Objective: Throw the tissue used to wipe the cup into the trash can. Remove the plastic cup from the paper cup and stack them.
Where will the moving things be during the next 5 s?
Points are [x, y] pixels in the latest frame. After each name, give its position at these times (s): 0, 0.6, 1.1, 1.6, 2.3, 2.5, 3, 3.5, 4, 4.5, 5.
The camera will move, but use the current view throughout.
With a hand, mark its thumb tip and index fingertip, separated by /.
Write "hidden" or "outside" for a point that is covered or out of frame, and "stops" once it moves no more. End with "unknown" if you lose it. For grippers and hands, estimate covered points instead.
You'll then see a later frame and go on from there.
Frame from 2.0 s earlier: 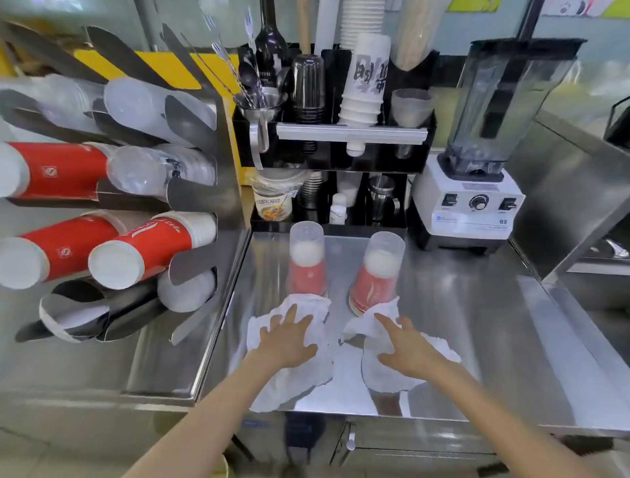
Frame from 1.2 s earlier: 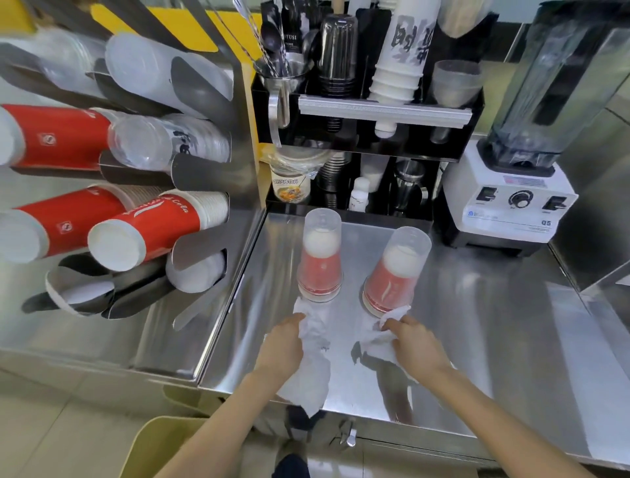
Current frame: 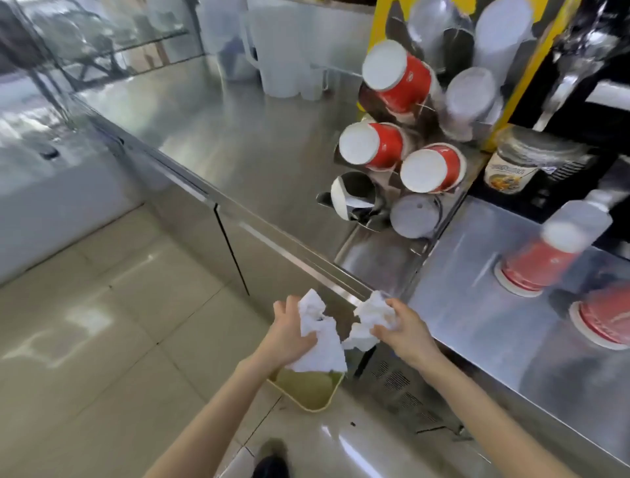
white tissue: [317, 337] [266, 337] [283, 361] [292, 376] [297, 365] [300, 373] stops
white tissue: [370, 319] [318, 342] [313, 356] [319, 379] stops
left hand: [318, 328]/[306, 309] [239, 312]/[234, 316] [253, 341]/[267, 336] [274, 361]/[277, 348] [290, 370]/[288, 352] [289, 368]/[286, 348] [288, 359]/[280, 322] [298, 323]/[294, 272] [392, 307]/[399, 246] [571, 299]/[562, 239] [592, 282]/[558, 233]
right hand: [372, 323]/[375, 299] [311, 316]/[301, 307] [296, 338]/[294, 342] [307, 368]/[307, 356] [304, 372]/[311, 360] [302, 369]/[311, 353] [297, 368]/[313, 336] [316, 329]/[341, 292] [425, 326]/[462, 286] [605, 335]/outside outside

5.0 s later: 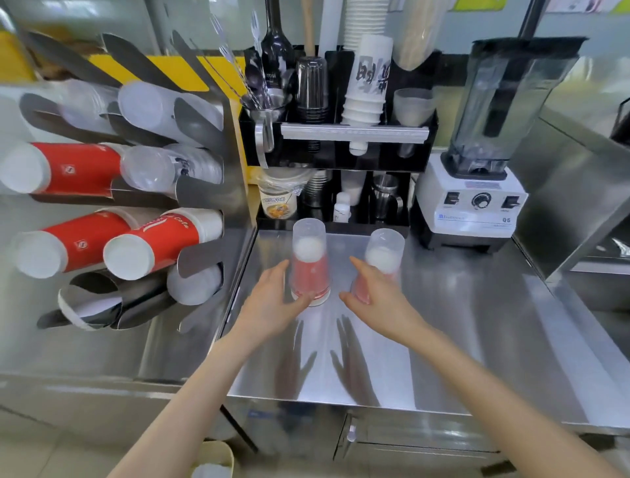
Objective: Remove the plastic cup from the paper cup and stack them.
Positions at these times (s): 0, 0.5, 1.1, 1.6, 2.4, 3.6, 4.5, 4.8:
tall frosted plastic cup: [310, 258] [310, 258] [310, 250] [305, 211] [315, 303] [281, 292] stops
tall frosted plastic cup: [381, 261] [381, 261] [381, 261] [381, 261] [381, 261] [380, 269] [332, 244] [298, 284]
left hand: [315, 290]/[288, 256] [310, 275]/[281, 246] [310, 271]/[296, 251] [312, 240]/[293, 215] [322, 324]/[312, 292] [384, 257]/[380, 233] [340, 246]/[331, 209] [308, 279]/[296, 247]
right hand: [340, 289]/[350, 251] [302, 253]/[327, 221] [302, 239]/[315, 217] [298, 208]/[306, 172] [312, 306]/[322, 272] [373, 262]/[389, 238] [322, 255]/[334, 219] [291, 286]/[304, 254]

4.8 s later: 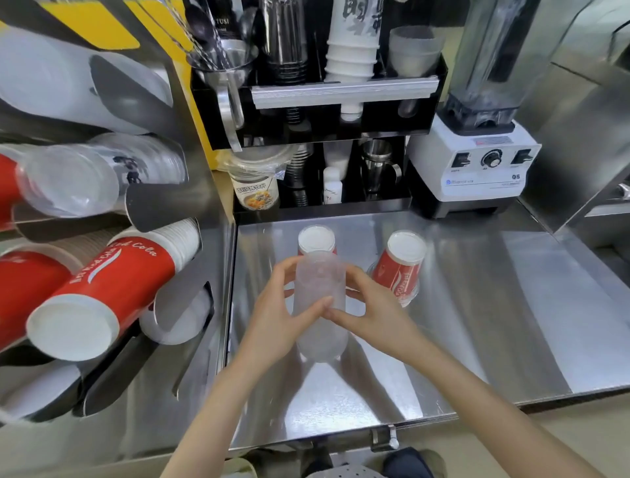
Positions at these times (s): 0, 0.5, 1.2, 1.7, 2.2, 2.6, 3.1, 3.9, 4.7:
tall frosted plastic cup: [320, 302] [301, 317] [306, 318] stops
clear plastic cup: [317, 246] [317, 246] [317, 246] [311, 251] [330, 198] [398, 267] [400, 323] [401, 331] [401, 331]
left hand: [340, 300]/[315, 259] [317, 318]/[293, 283] [299, 229]/[301, 243] [299, 227]/[315, 243] [318, 173]/[322, 160] [409, 269]/[397, 229] [406, 323]/[397, 289] [413, 283]/[377, 252] [406, 277]/[383, 245]
right hand: [316, 310]/[322, 263] [298, 329]/[303, 285] [307, 264]/[325, 221] [307, 254]/[315, 224] [327, 217]/[340, 153] [394, 282]/[401, 211] [400, 330]/[406, 278] [406, 267]/[430, 221] [393, 255]/[406, 228]

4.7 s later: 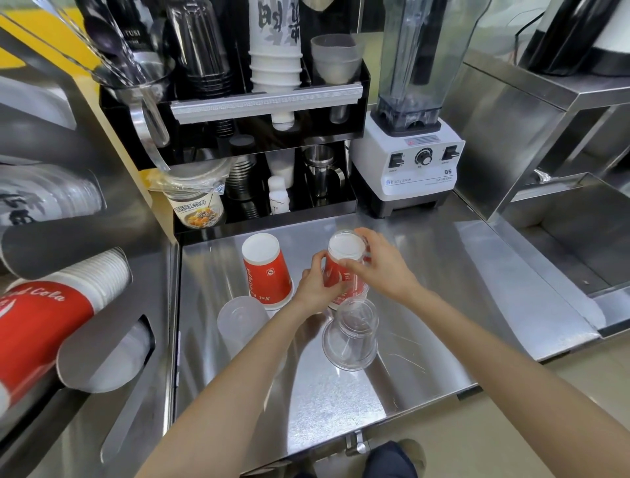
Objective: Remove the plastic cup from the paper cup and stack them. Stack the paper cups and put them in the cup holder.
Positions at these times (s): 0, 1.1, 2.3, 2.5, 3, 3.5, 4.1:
clear plastic cup: [345, 268] [357, 320] [353, 332] stops
red paper cup: [267, 270] [267, 270] [267, 270] [267, 270] [267, 270] [267, 270] [264, 285]
red paper cup: [345, 266] [345, 266] [342, 273] [341, 267] [283, 185] [255, 255] [265, 270]
left hand: [353, 281]/[330, 251] [359, 344]/[340, 302] [353, 261]/[347, 221] [353, 256]/[346, 223] [296, 165]/[280, 112] [258, 246]/[250, 211] [262, 267]/[244, 229]
right hand: [336, 261]/[348, 233] [357, 328]/[365, 285] [359, 282]/[361, 248] [356, 274]/[353, 243] [303, 195]/[298, 152] [270, 258]/[262, 224] [265, 272]/[271, 230]

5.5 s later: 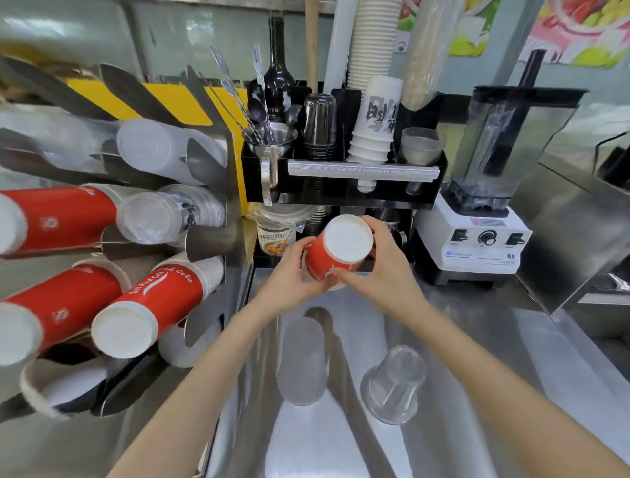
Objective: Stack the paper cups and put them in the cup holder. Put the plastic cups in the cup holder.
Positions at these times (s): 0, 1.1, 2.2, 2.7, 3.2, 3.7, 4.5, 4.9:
tall frosted plastic cup: [303, 363] [303, 363] [303, 363] [303, 363] [303, 363] [303, 363] [305, 351] [285, 291]
tall frosted plastic cup: [303, 360] [303, 360] [303, 360] [303, 360] [303, 360] [303, 360] [306, 344] [287, 287]
red paper cup: [330, 258] hidden outside hidden hidden hidden hidden hidden
red paper cup: [338, 250] [69, 396] [140, 302] [136, 319] stops
left hand: [337, 279]/[317, 237] [46, 442]/[53, 337] [126, 329]/[127, 289] [118, 345]/[117, 273] [271, 376]/[263, 302] [313, 394]/[280, 340] [313, 372]/[290, 329] [290, 322]/[262, 256]
right hand: [329, 270]/[351, 217] outside/[16, 363] [134, 336]/[128, 273] [169, 347]/[176, 271] [289, 367]/[318, 299] [300, 372]/[322, 314] [301, 361]/[312, 314] [270, 321]/[293, 250]

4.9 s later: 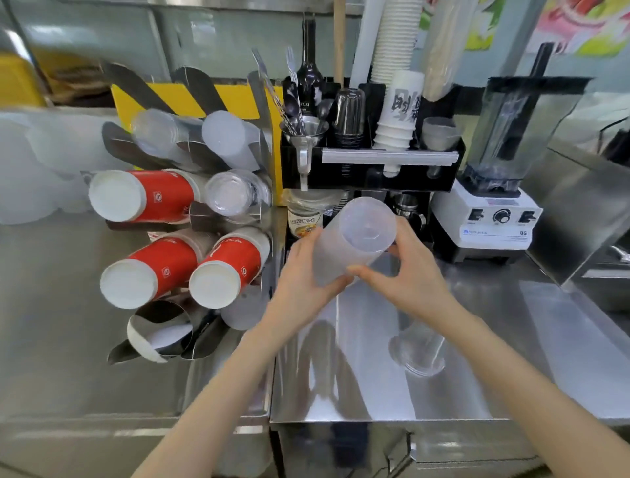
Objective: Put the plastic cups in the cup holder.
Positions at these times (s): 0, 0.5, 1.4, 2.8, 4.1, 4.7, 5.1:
tall frosted plastic cup: [350, 244] [261, 181] [214, 90] hidden hidden hidden hidden
tall frosted plastic cup: [354, 239] [274, 176] [228, 89] [234, 137] stops
clear plastic cup: [420, 349] [420, 349] [420, 349] [420, 349] [430, 336] [416, 310] [374, 263]
clear plastic cup: [421, 346] [421, 346] [421, 346] [421, 346] [431, 332] [418, 306] [376, 260]
left hand: [354, 270]/[325, 221] [270, 217]/[231, 160] [228, 132]/[200, 99] [319, 206]/[315, 140] [427, 358]/[415, 326] [423, 322]/[402, 292] [383, 268]/[370, 234]
right hand: [344, 264]/[361, 209] [254, 213]/[265, 133] [211, 120]/[212, 47] [339, 224]/[350, 167] [422, 344]/[436, 315] [408, 325]/[422, 285] [362, 286]/[381, 228]

